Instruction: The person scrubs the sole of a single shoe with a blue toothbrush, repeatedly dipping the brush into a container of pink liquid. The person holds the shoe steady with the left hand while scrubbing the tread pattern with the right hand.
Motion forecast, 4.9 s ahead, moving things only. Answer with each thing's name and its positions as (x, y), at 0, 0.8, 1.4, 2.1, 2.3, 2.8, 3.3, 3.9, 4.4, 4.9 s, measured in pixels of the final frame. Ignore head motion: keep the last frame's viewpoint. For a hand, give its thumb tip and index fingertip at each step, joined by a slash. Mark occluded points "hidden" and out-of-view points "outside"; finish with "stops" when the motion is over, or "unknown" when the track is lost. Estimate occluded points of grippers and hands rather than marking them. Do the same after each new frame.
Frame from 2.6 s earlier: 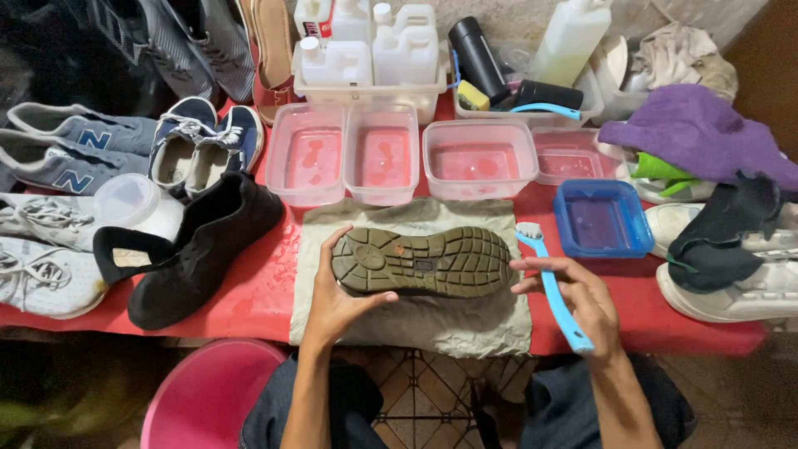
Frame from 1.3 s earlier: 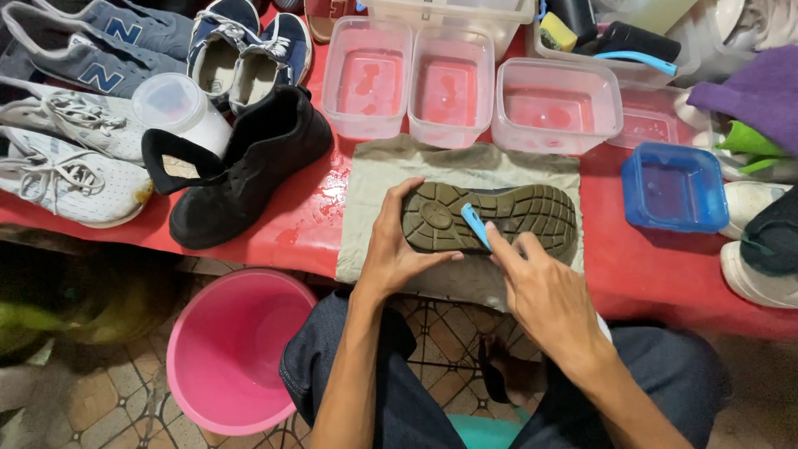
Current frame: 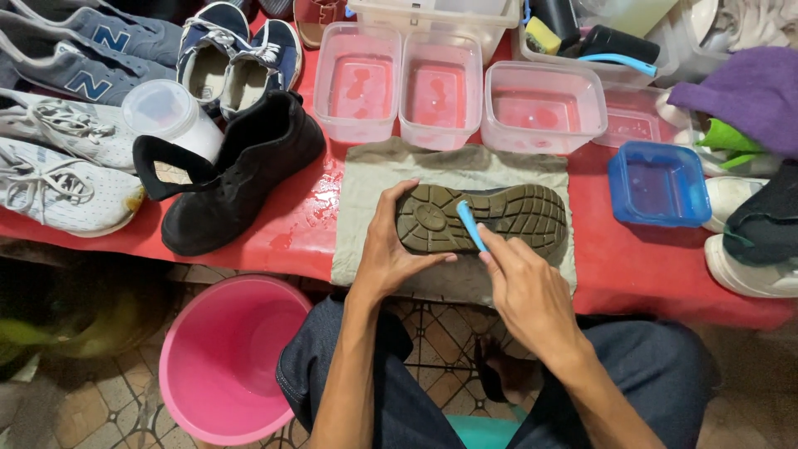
blue toothbrush-style scrub brush: (484, 247) (500, 248) (508, 250) (515, 244) (498, 232) (483, 232) (482, 244) (488, 239) (505, 272) (531, 247)
right hand: (485, 252)/(475, 232) (509, 244)/(488, 230) (516, 250)/(494, 238) (526, 244)/(509, 218) (505, 233)/(491, 207) (488, 230)/(475, 205) (488, 249)/(480, 219) (495, 237)/(486, 210) (510, 247)/(496, 226) (532, 255)/(526, 243)

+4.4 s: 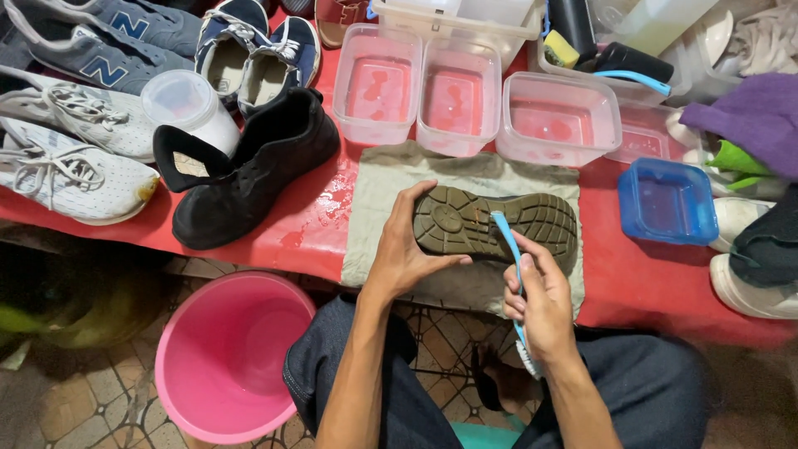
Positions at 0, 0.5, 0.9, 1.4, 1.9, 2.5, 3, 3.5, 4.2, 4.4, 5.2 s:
black shoe with olive tread sole: (494, 227) (497, 228) (497, 227) (500, 227) (498, 224) (493, 225) (497, 212) stops
blue toothbrush-style scrub brush: (519, 281) (545, 257) (589, 282) (624, 197) (595, 173) (495, 87) (477, 108) (551, 231) (553, 229) (588, 232) (574, 247)
left hand: (470, 261)/(435, 178) (471, 259)/(435, 183) (473, 258)/(435, 180) (474, 257)/(432, 178) (473, 260)/(433, 174) (464, 258)/(428, 183) (472, 247)/(437, 179) (477, 242)/(436, 172) (474, 250)/(435, 179) (475, 252)/(437, 177) (470, 246)/(437, 179)
right hand: (525, 257)/(511, 235) (546, 265)/(540, 253) (593, 270)/(592, 271) (656, 192)/(631, 210) (594, 197)/(630, 139) (516, 103)/(502, 94) (492, 114)/(480, 113) (584, 273)/(559, 231) (570, 261)/(559, 231) (598, 261)/(590, 239) (581, 278)/(577, 249)

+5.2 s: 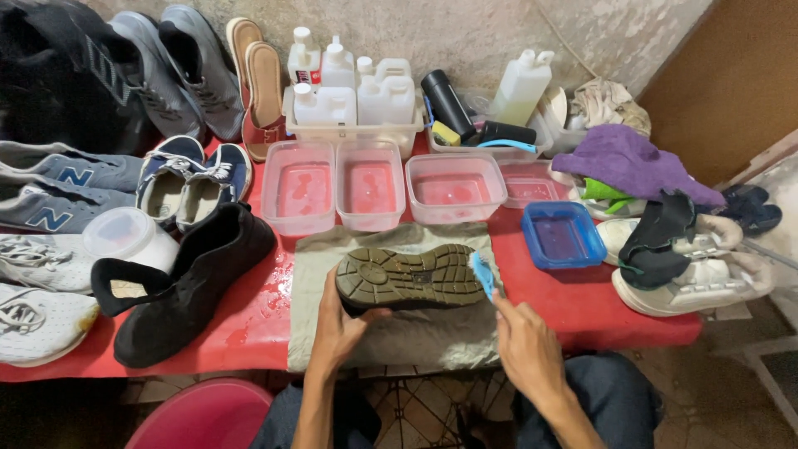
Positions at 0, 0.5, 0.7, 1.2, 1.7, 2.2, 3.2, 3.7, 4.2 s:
blue toothbrush-style scrub brush: (490, 289) (499, 288) (454, 276) (390, 191) (385, 259) (392, 255) (432, 270) (431, 281) (443, 304)
left hand: (390, 309)/(354, 257) (399, 318)/(354, 261) (398, 315)/(352, 259) (390, 315)/(346, 256) (386, 296)/(340, 249) (385, 300)/(342, 250) (376, 296)/(341, 250) (372, 297)/(340, 253) (366, 300)/(339, 254)
right hand: (501, 316)/(494, 291) (510, 311)/(502, 297) (469, 296)/(457, 285) (401, 191)/(403, 196) (414, 277)/(393, 266) (430, 274)/(398, 262) (459, 289)/(410, 260) (457, 300)/(411, 273) (465, 339)/(432, 297)

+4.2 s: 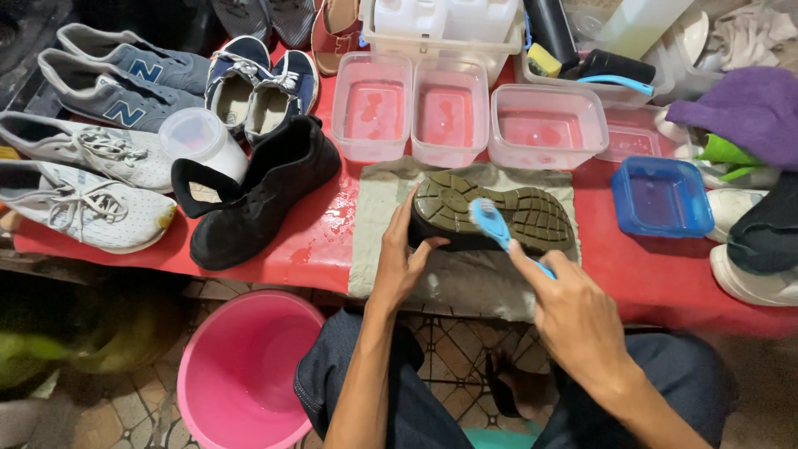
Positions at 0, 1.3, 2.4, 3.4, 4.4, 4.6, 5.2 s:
blue toothbrush-style scrub brush: (524, 254) (583, 249) (516, 220) (538, 251) (538, 246) (544, 253) (573, 234)
right hand: (542, 295)/(512, 245) (598, 273)/(584, 256) (550, 250)/(522, 231) (567, 290)/(529, 238) (564, 269)/(522, 245) (575, 286)/(533, 240) (604, 271)/(576, 246)

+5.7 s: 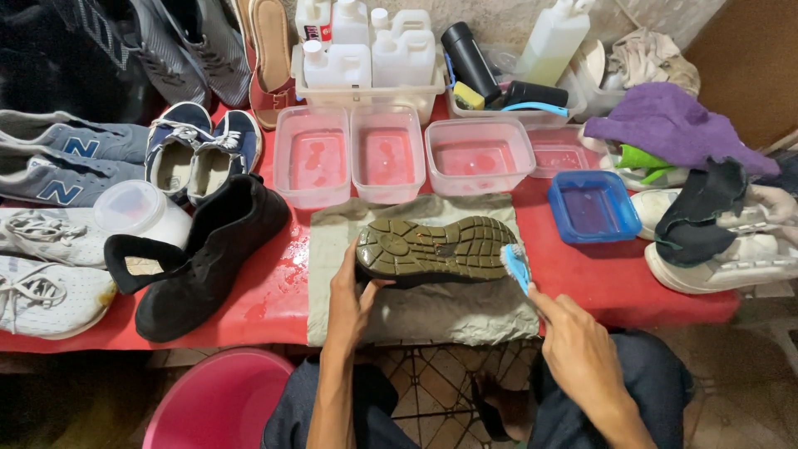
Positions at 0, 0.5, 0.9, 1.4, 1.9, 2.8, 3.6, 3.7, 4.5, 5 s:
blue toothbrush-style scrub brush: (526, 286) (506, 262) (446, 182) (403, 168) (503, 262) (531, 284) (540, 270) (533, 254) (463, 288) (504, 237)
left hand: (380, 277)/(363, 232) (387, 275)/(361, 232) (398, 280)/(361, 224) (421, 289)/(359, 220) (420, 283)/(366, 226) (424, 287)/(368, 230) (426, 288)/(366, 230) (428, 289)/(366, 230) (418, 289)/(366, 237) (424, 293)/(367, 235)
right hand: (556, 323)/(531, 290) (539, 298)/(505, 270) (466, 195)/(452, 190) (423, 183)/(414, 175) (536, 294)/(509, 259) (546, 305)/(528, 285) (551, 277)/(534, 262) (545, 258)/(528, 244) (490, 326)/(460, 279) (526, 263)/(506, 242)

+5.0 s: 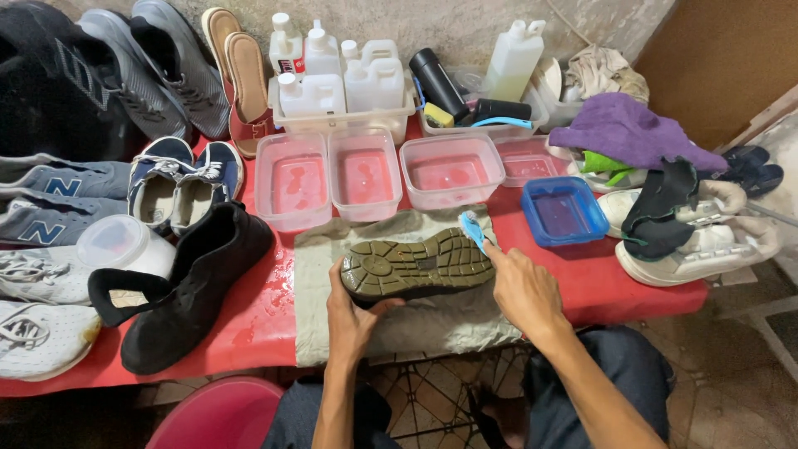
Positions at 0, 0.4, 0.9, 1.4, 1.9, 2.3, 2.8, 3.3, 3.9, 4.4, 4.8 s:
blue toothbrush-style scrub brush: (483, 246) (442, 269) (383, 186) (432, 264) (414, 275) (387, 275) (393, 257) (446, 252) (467, 291) (466, 291) (448, 266)
left hand: (409, 304)/(350, 253) (411, 299)/(353, 251) (408, 295)/(349, 249) (399, 287)/(354, 246) (407, 292)/(360, 250) (395, 286)/(359, 259) (396, 286)/(357, 249) (400, 292)/(357, 249) (408, 298)/(358, 248) stops
right hand: (505, 269)/(485, 250) (458, 282)/(441, 268) (401, 191)/(395, 193) (467, 284)/(435, 257) (443, 290)/(404, 276) (399, 290)/(369, 279) (410, 275)/(375, 244) (484, 275)/(452, 245) (492, 312)/(454, 288) (493, 307)/(451, 288) (466, 282)/(435, 262)

